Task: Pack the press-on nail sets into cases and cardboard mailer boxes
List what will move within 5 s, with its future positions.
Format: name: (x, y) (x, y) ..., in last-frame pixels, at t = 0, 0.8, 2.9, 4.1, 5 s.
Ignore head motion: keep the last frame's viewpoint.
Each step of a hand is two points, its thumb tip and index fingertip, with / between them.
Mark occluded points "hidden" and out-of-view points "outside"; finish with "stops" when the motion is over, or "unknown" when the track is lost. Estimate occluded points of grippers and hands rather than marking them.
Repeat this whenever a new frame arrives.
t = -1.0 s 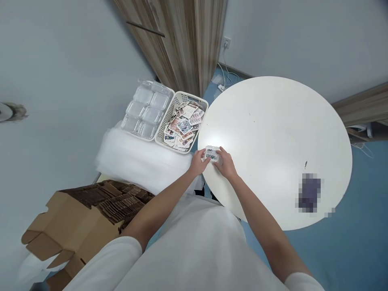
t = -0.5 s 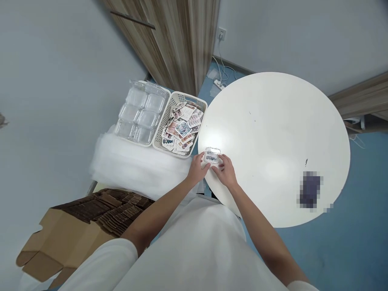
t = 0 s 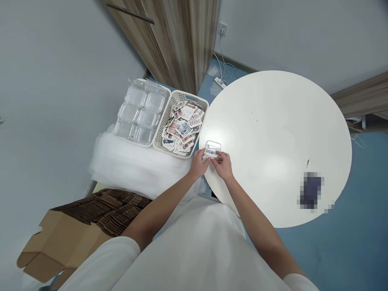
white foam wrapping sheet: hidden hidden (206, 165) (252, 180) (255, 172)
left hand: (209, 158)/(207, 149) (207, 166)/(202, 155) unknown
right hand: (213, 159)/(216, 151) (217, 165)/(221, 154) (226, 185)/(221, 181) (281, 197)/(276, 192) (267, 207)/(266, 196)

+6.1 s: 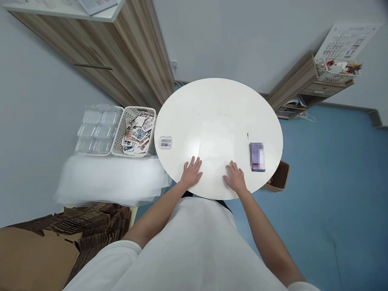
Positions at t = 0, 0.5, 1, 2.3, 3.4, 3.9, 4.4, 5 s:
small clear plastic nail case: (166, 143) (166, 143) (166, 142) (213, 164) (215, 168) stops
left hand: (201, 173)/(203, 162) (174, 164)/(172, 157) (166, 148)/(163, 142) (209, 173)/(211, 164) (208, 177)/(213, 168) (204, 184)/(206, 178) (202, 179)/(204, 180) (201, 169)/(202, 171)
right hand: (226, 176)/(226, 167) (198, 170)/(196, 162) (170, 155)/(172, 144) (220, 174)/(218, 166) (224, 176)/(220, 169) (221, 188)/(219, 184) (221, 185)/(220, 180) (229, 174)/(228, 175)

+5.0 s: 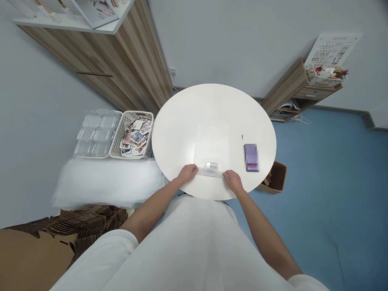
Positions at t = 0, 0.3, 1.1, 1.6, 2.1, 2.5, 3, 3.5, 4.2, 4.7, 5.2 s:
white foam wrapping sheet: (212, 152) (212, 151) (212, 153) (212, 155) (213, 158) (212, 158) (212, 159) (212, 159) (211, 164) stops
left hand: (197, 170)/(198, 172) (197, 169)/(197, 169) (203, 179)/(208, 171) (206, 179)/(209, 173) (208, 177)/(208, 175) (205, 169)/(205, 168) (198, 166)/(196, 170) (197, 167)/(196, 160) (204, 183)/(208, 172) (205, 177)/(205, 171) (198, 164)/(193, 167)
right hand: (225, 174)/(224, 176) (223, 171)/(223, 173) (215, 179)/(214, 174) (213, 180)/(214, 175) (214, 179)/(215, 177) (217, 169)/(216, 169) (224, 166)/(223, 166) (227, 169)/(225, 165) (213, 183)/(213, 176) (214, 176)/(214, 175) (220, 165)/(219, 166)

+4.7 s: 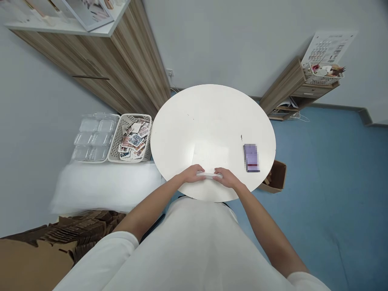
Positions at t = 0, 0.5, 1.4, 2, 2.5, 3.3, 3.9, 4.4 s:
left hand: (205, 179)/(205, 173) (198, 166)/(193, 169) (207, 177)/(210, 168) (213, 188)/(218, 173) (214, 187)/(218, 172) (211, 186)/(216, 178) (200, 177)/(190, 170) unknown
right hand: (214, 178)/(215, 177) (220, 166)/(219, 167) (228, 172)/(232, 167) (222, 170)/(223, 167) (228, 172)/(228, 170) (220, 174)/(220, 166) (217, 176)/(215, 168) (216, 176)/(213, 168)

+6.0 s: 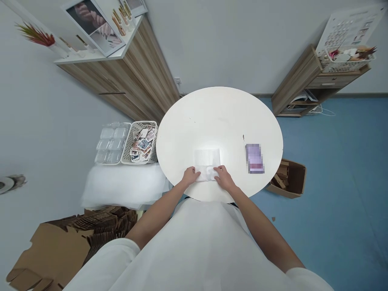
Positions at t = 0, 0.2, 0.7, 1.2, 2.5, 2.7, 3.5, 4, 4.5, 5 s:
white foam wrapping sheet: (207, 166) (208, 166) (211, 166) (211, 167) (208, 170) (207, 169) (203, 166) (172, 151) (167, 144) (167, 144)
right hand: (217, 178)/(214, 169) (215, 179)/(212, 170) (214, 174)/(212, 170) (215, 178)/(214, 168) (213, 170)/(215, 164) (215, 174)/(220, 164) (205, 176)/(209, 166) (172, 160)/(177, 151) (168, 155)/(173, 144) (168, 155)/(174, 145)

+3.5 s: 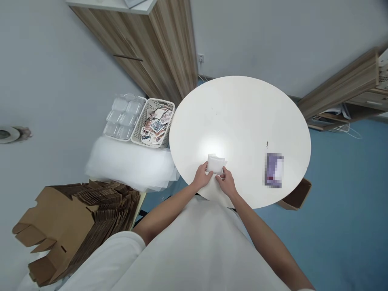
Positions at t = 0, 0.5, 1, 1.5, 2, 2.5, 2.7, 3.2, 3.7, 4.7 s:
white foam wrapping sheet: (216, 165) (186, 140) (182, 132) stops
flat brown cardboard mailer blank: (58, 226) (58, 226) (58, 226) (58, 226) (58, 226) (58, 226) (58, 226) (58, 226) (68, 222) (48, 236)
left hand: (211, 172)/(207, 162) (182, 151)/(180, 141) (179, 145)/(176, 133) (179, 146)/(175, 134) (180, 150)/(175, 139) (167, 177)/(165, 170) (147, 199)/(146, 189) (68, 253)/(66, 244) (79, 253)/(78, 243) (46, 278)/(66, 262)
right hand: (217, 176)/(222, 166) (185, 151)/(192, 142) (182, 144)/(188, 134) (181, 145)/(190, 135) (191, 158)/(196, 151) (182, 180)/(182, 176) (161, 195)/(160, 189) (93, 217)/(91, 201) (93, 206)/(90, 205) (65, 229)/(80, 204)

